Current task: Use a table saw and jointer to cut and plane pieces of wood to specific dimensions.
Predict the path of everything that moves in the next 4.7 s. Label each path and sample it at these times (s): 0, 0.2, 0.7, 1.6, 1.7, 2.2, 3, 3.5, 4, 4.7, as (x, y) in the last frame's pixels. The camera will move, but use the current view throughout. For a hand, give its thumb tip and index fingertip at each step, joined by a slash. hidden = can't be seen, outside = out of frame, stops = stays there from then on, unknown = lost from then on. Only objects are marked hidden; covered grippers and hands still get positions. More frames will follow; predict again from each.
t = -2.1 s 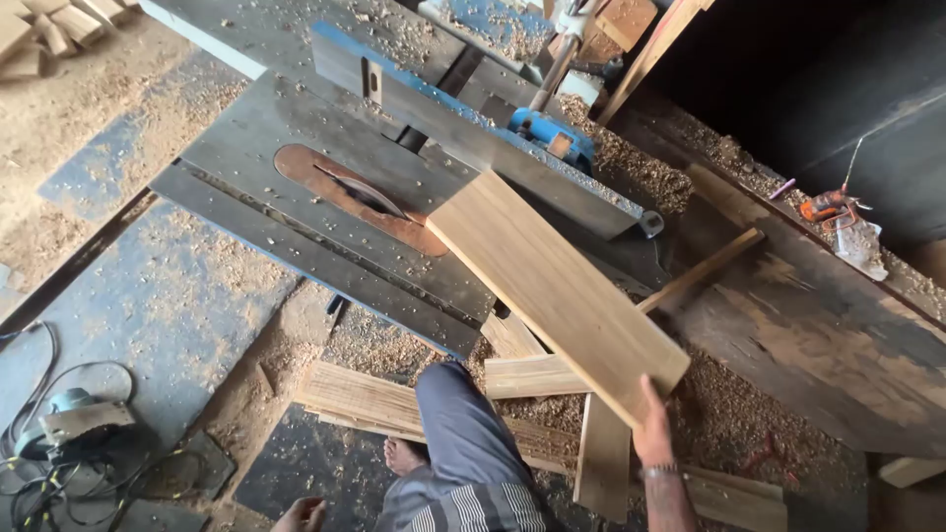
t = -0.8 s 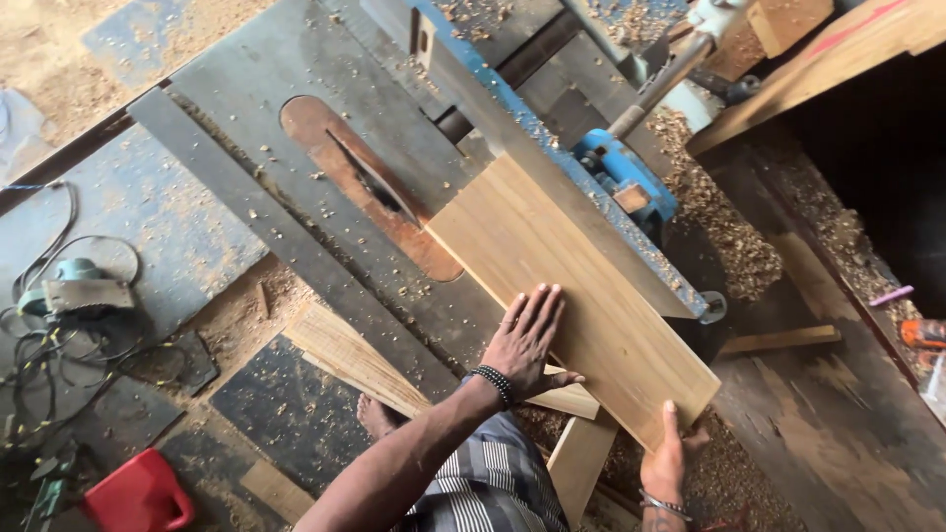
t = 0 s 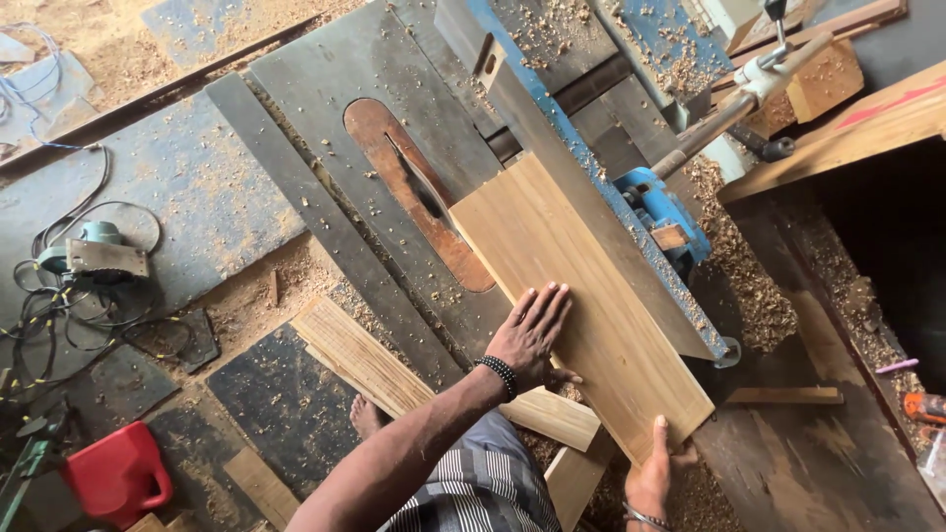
light tan wooden plank: (579, 303) (577, 299) (568, 292) (617, 353) (617, 372) (392, 313) (403, 312) stops
blue tape measure: (727, 353) (727, 353) (727, 353) (727, 353) (727, 353) (727, 353) (551, 441) (254, 520) (114, 525) (91, 520)
left hand: (579, 384)/(564, 297) (575, 381)/(561, 295) (559, 367)/(549, 288) (614, 437)/(608, 354) (607, 447)/(603, 380) (425, 404)/(404, 339) (548, 450)/(516, 397) (357, 463)/(322, 454) (165, 484)/(162, 486) (150, 472)/(149, 480)
right hand: (660, 422)/(689, 431) (659, 418)/(687, 433) (646, 403)/(694, 433) (690, 485)/(708, 455) (701, 492)/(719, 483) (600, 414)/(615, 393) (555, 404)/(542, 398) (343, 447)/(339, 436) (255, 241)/(259, 233) (240, 245)/(250, 240)

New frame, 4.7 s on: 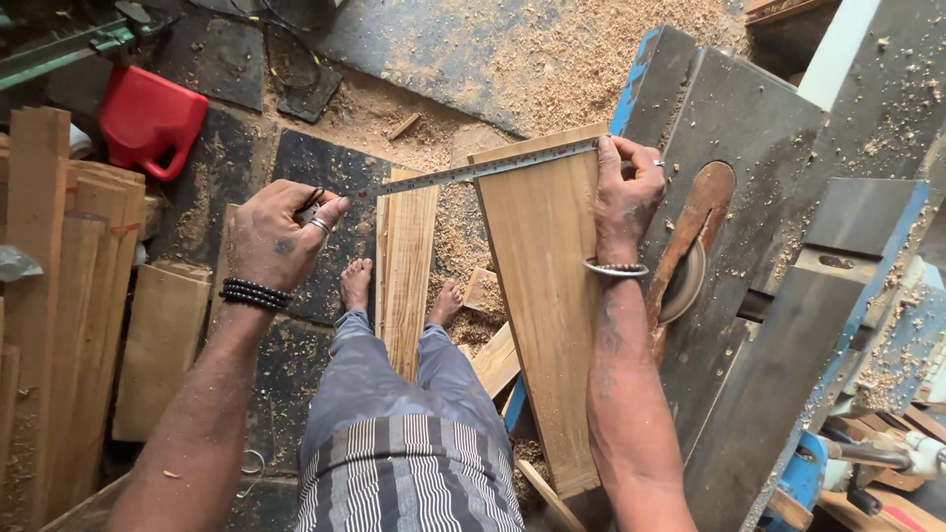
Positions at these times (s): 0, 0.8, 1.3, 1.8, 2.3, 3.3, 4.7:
light tan wooden plank: (554, 303) (554, 303) (609, 268) (556, 334) (572, 480) (701, 446) (731, 395)
blue tape measure: (306, 211) outside outside outside stops
left hand: (344, 202)/(326, 199) outside (629, 353)/(588, 299) (586, 392)/(564, 357) outside/(600, 519) (733, 523)/(749, 464) (737, 526)/(763, 464)
right hand: (606, 138)/(609, 140) outside/(626, 486) outside outside/(582, 529) outside outside outside

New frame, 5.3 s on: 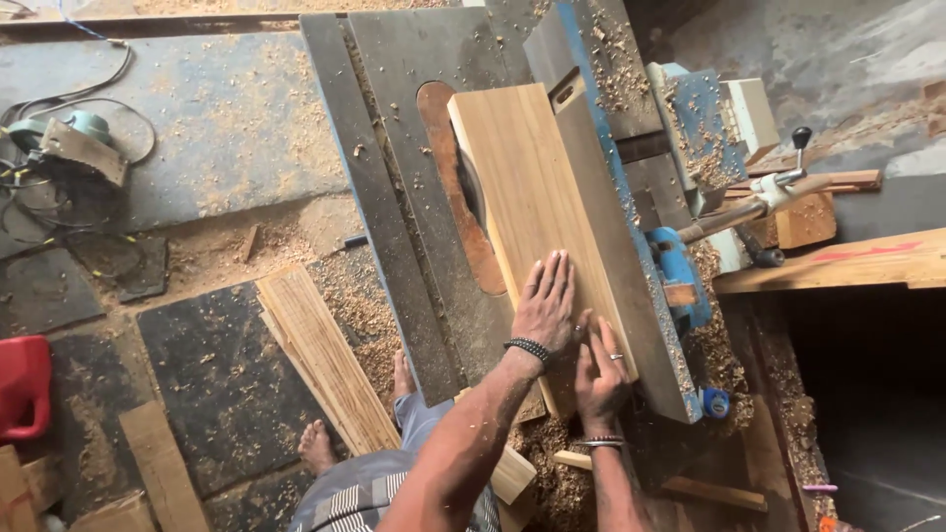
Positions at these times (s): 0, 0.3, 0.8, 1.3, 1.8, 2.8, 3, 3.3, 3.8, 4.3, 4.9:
light tan wooden plank: (538, 244) (533, 240) (542, 233) (535, 209) (516, 154) (476, 16) outside outside outside (277, 295) outside
left hand: (584, 306)/(568, 261) (576, 352)/(582, 309) (363, 247)/(383, 261) (368, 249)/(379, 257) (366, 242)/(386, 256) (369, 244)/(387, 264) (372, 244)/(379, 257) (383, 255)/(387, 269) (427, 214)/(393, 220) (420, 387)/(314, 370) outside
right hand: (585, 347)/(591, 329) (589, 343)/(595, 315) (577, 327)/(593, 311) (565, 296)/(581, 278) (549, 241)/(563, 222) (503, 102)/(515, 80) (490, 55)/(502, 31) (424, 26)/outside outside (353, 300)/(333, 297) (330, 451)/(338, 454)

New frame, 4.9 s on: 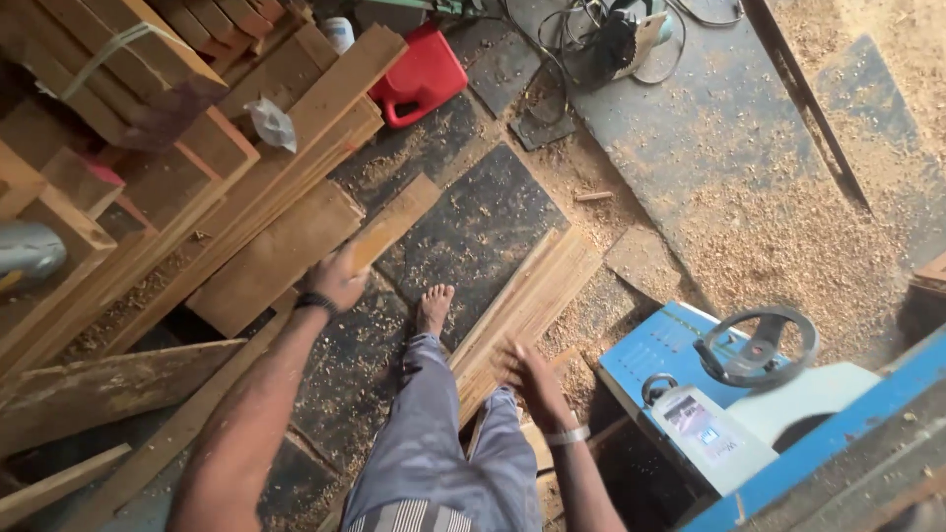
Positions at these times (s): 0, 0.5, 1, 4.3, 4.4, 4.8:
light tan wooden plank: (377, 236) (342, 217) (474, 300) stops
left hand: (364, 272)/(356, 242) (285, 234)/(242, 196) (452, 298)/(448, 291) outside outside outside
right hand: (525, 352)/(507, 350) (568, 432)/(561, 429) (507, 461)/(499, 455) unknown

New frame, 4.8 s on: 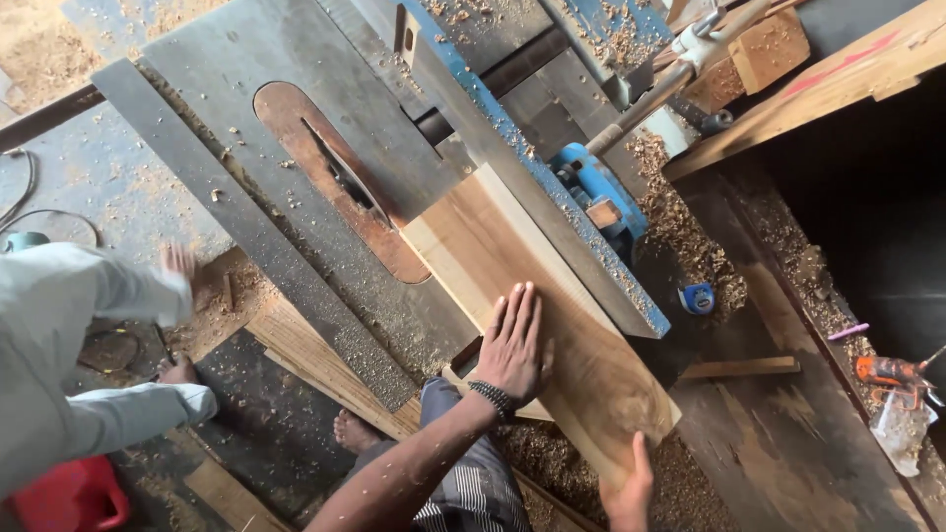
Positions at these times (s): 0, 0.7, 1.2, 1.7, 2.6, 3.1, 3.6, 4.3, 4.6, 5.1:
knotted brown plank with pale edges: (538, 325) (536, 302) (534, 289) (526, 283) (473, 254) (455, 224) (434, 218) (424, 180) (401, 162) (367, 126)
left hand: (551, 342)/(536, 296) (545, 319)/(519, 268) (536, 307)/(508, 253) (531, 293)/(504, 247) (527, 397)/(508, 350) (529, 364)/(496, 310) (529, 349)/(492, 294) (308, 299)/(278, 293) (273, 289)/(304, 301) (274, 284)/(320, 285)
right hand: (642, 438)/(620, 426) (638, 410)/(620, 400) (633, 383)/(609, 380) (624, 372)/(610, 364) (567, 344)/(531, 347) (554, 315)/(527, 315) (536, 304)/(536, 284) (493, 262)/(508, 230) (478, 237)/(486, 206) (446, 199)/(447, 174)

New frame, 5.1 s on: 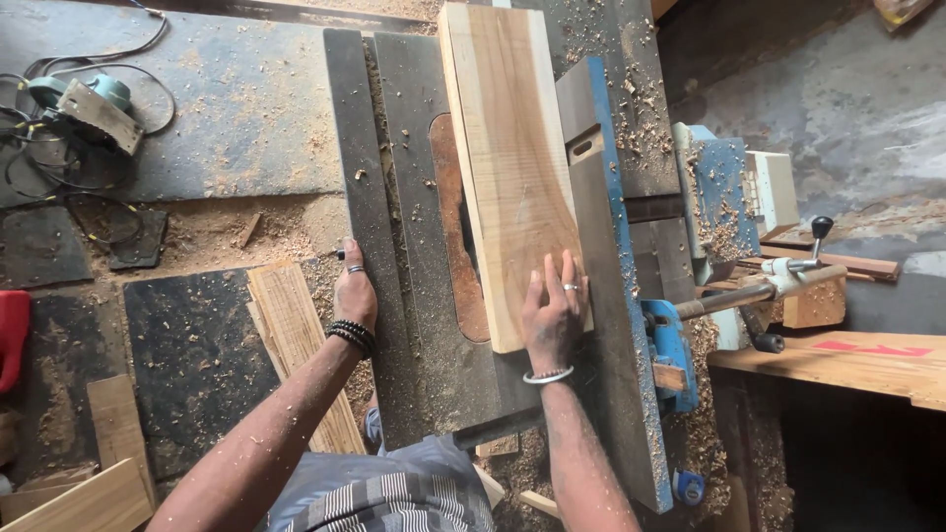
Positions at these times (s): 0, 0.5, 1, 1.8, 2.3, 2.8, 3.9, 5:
knotted brown plank with pale edges: (514, 177) (511, 113) (492, 12) outside outside (165, 178) outside outside
left hand: (346, 243)/(370, 263) (352, 242)/(368, 256) (351, 239)/(366, 254) (363, 237)/(375, 251) (274, 190)/(322, 191) (157, 298)/(182, 282) outside (160, 521)/(163, 508)
right hand: (535, 275)/(548, 255) (530, 200)/(542, 184) (514, 111)/(526, 96) (415, 46)/(505, 10) (303, 79)/(400, 34) (237, 297)/(301, 266) (326, 446)/(334, 436) (416, 502)/(414, 495)

